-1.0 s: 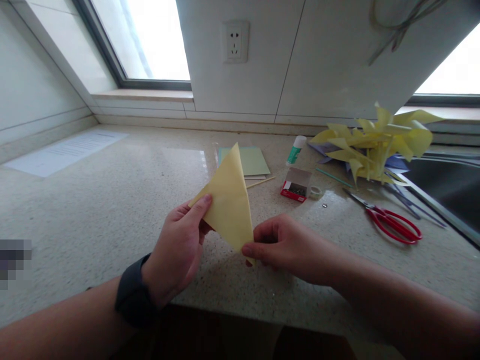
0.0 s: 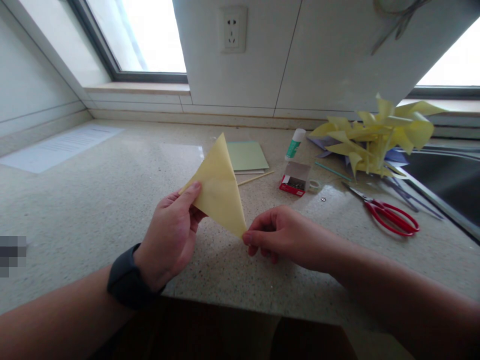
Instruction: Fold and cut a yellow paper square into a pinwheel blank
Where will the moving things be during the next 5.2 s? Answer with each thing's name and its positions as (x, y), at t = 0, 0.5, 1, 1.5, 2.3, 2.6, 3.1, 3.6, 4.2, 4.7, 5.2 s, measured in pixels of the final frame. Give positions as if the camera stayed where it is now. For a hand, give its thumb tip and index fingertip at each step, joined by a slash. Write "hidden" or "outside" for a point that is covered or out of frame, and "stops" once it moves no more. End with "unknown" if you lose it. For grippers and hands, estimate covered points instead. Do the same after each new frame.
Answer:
yellow paper square folded into a triangle: (221, 189) (217, 189) (233, 226) (233, 230) (250, 258) (250, 254) stops
left hand: (206, 182)/(210, 184) (205, 182)/(209, 183) (232, 211)/(227, 225) (231, 213)/(229, 221) (246, 223)/(247, 219) (244, 222)/(243, 210) stops
right hand: (242, 237)/(246, 252) (253, 257)/(263, 265) (241, 297)/(220, 235) (249, 330)/(222, 235) (253, 222)/(250, 222) (255, 217)/(250, 219) (254, 220)/(251, 219) stops

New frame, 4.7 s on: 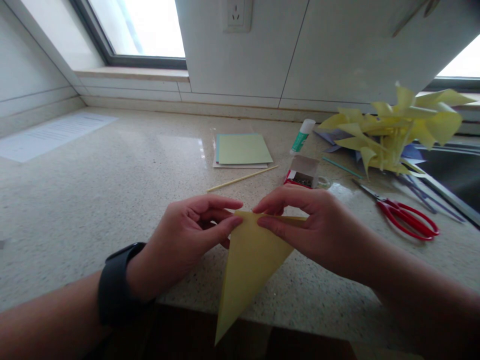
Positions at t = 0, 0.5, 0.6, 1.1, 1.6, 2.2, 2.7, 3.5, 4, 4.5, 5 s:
yellow paper square folded into a triangle: (252, 258) (252, 258) (252, 258) (254, 262) (286, 279) (290, 293) (290, 294) (294, 293) (293, 293) (292, 286) (292, 287)
left hand: (246, 220)/(244, 209) (245, 220)/(244, 210) (245, 221)/(243, 210) (246, 222)/(245, 213) (239, 249)/(254, 239) (246, 256)/(252, 258) (247, 256)/(251, 260) (238, 274)/(244, 272) (243, 287)/(245, 282) (242, 287)/(252, 275) (242, 287)/(253, 272)
right hand: (260, 218)/(255, 219) (260, 221)/(255, 220) (260, 221)/(256, 221) (261, 222)/(255, 221) (272, 241)/(265, 237) (269, 252)/(259, 249) (269, 252)/(259, 250) (270, 252)/(262, 250) (270, 248)/(264, 252) (271, 245)/(265, 253) (269, 243)/(265, 250)

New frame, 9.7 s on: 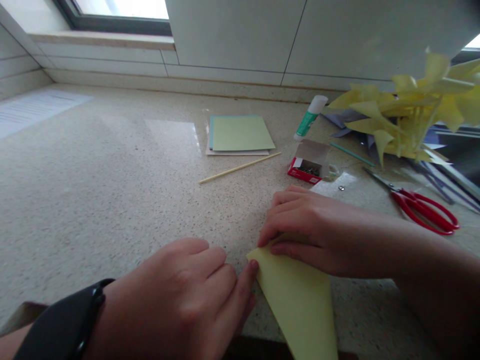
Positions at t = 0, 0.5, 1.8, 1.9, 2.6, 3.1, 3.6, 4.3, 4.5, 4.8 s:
yellow paper square folded into a triangle: (300, 300) (300, 301) (302, 299) (301, 297) (311, 297) (301, 292) (307, 297) stops
left hand: (243, 293)/(254, 273) (241, 290)/(252, 271) (241, 298)/(255, 274) (241, 299)/(257, 275) (244, 258)/(257, 258) (245, 278)/(260, 268) (248, 293)/(260, 282) (251, 296)/(267, 291) (251, 299)/(268, 291) (254, 300)/(268, 292)
right hand: (273, 251)/(266, 257) (272, 251)/(266, 257) (270, 246)/(265, 256) (271, 246)/(266, 255) (279, 246)/(268, 247) (272, 242)/(266, 249) (275, 238)/(270, 242) (311, 301)/(305, 283) (313, 307)/(310, 257) (312, 331)/(314, 255)

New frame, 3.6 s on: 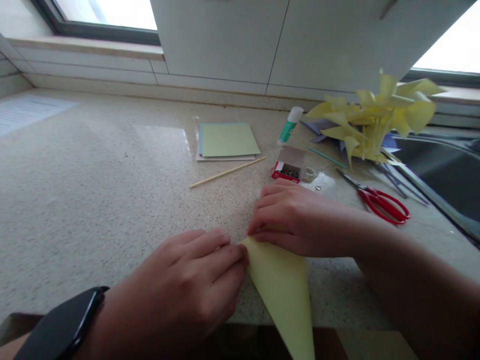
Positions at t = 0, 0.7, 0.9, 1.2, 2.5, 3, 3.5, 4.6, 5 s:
yellow paper square folded into a triangle: (284, 282) (284, 281) (286, 282) (286, 282) (267, 241) (268, 246) (266, 240) (256, 260) (261, 259)
left hand: (234, 284)/(246, 273) (237, 286)/(252, 281) (237, 288)/(252, 281) (240, 289)/(253, 281) (229, 262)/(233, 247) (230, 261)/(233, 246) (229, 261)/(233, 250) (256, 327)/(234, 240) (254, 344)/(237, 241)
right hand: (258, 234)/(254, 238) (289, 285)/(284, 271) (290, 291)/(288, 248) (290, 311)/(292, 247) (291, 306)/(271, 252) (316, 352)/(295, 252) (258, 283)/(251, 221) (290, 272)/(299, 209) outside/(245, 236)

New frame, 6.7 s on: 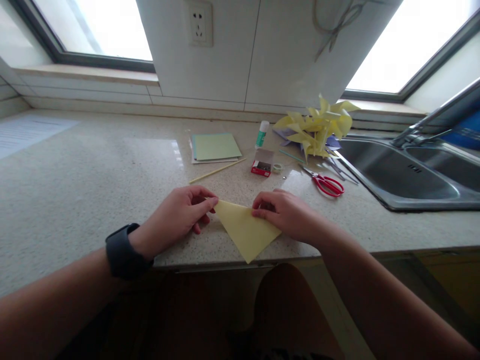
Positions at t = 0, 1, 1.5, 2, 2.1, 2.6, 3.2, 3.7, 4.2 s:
left hand: (221, 200)/(219, 205) (230, 227)/(235, 217) (231, 232)/(237, 225) (232, 232)/(235, 221) (230, 232)/(232, 220) (222, 225)/(209, 214) (247, 269)/(248, 221) (241, 263)/(245, 219) (236, 239)/(217, 212)
right hand: (254, 212)/(255, 213) (253, 211)/(255, 212) (236, 229)/(231, 219) (277, 229)/(268, 211) (283, 229)/(274, 211) (283, 231)/(275, 212) (257, 238)/(253, 207) (238, 242)/(242, 209) (289, 243)/(287, 213)

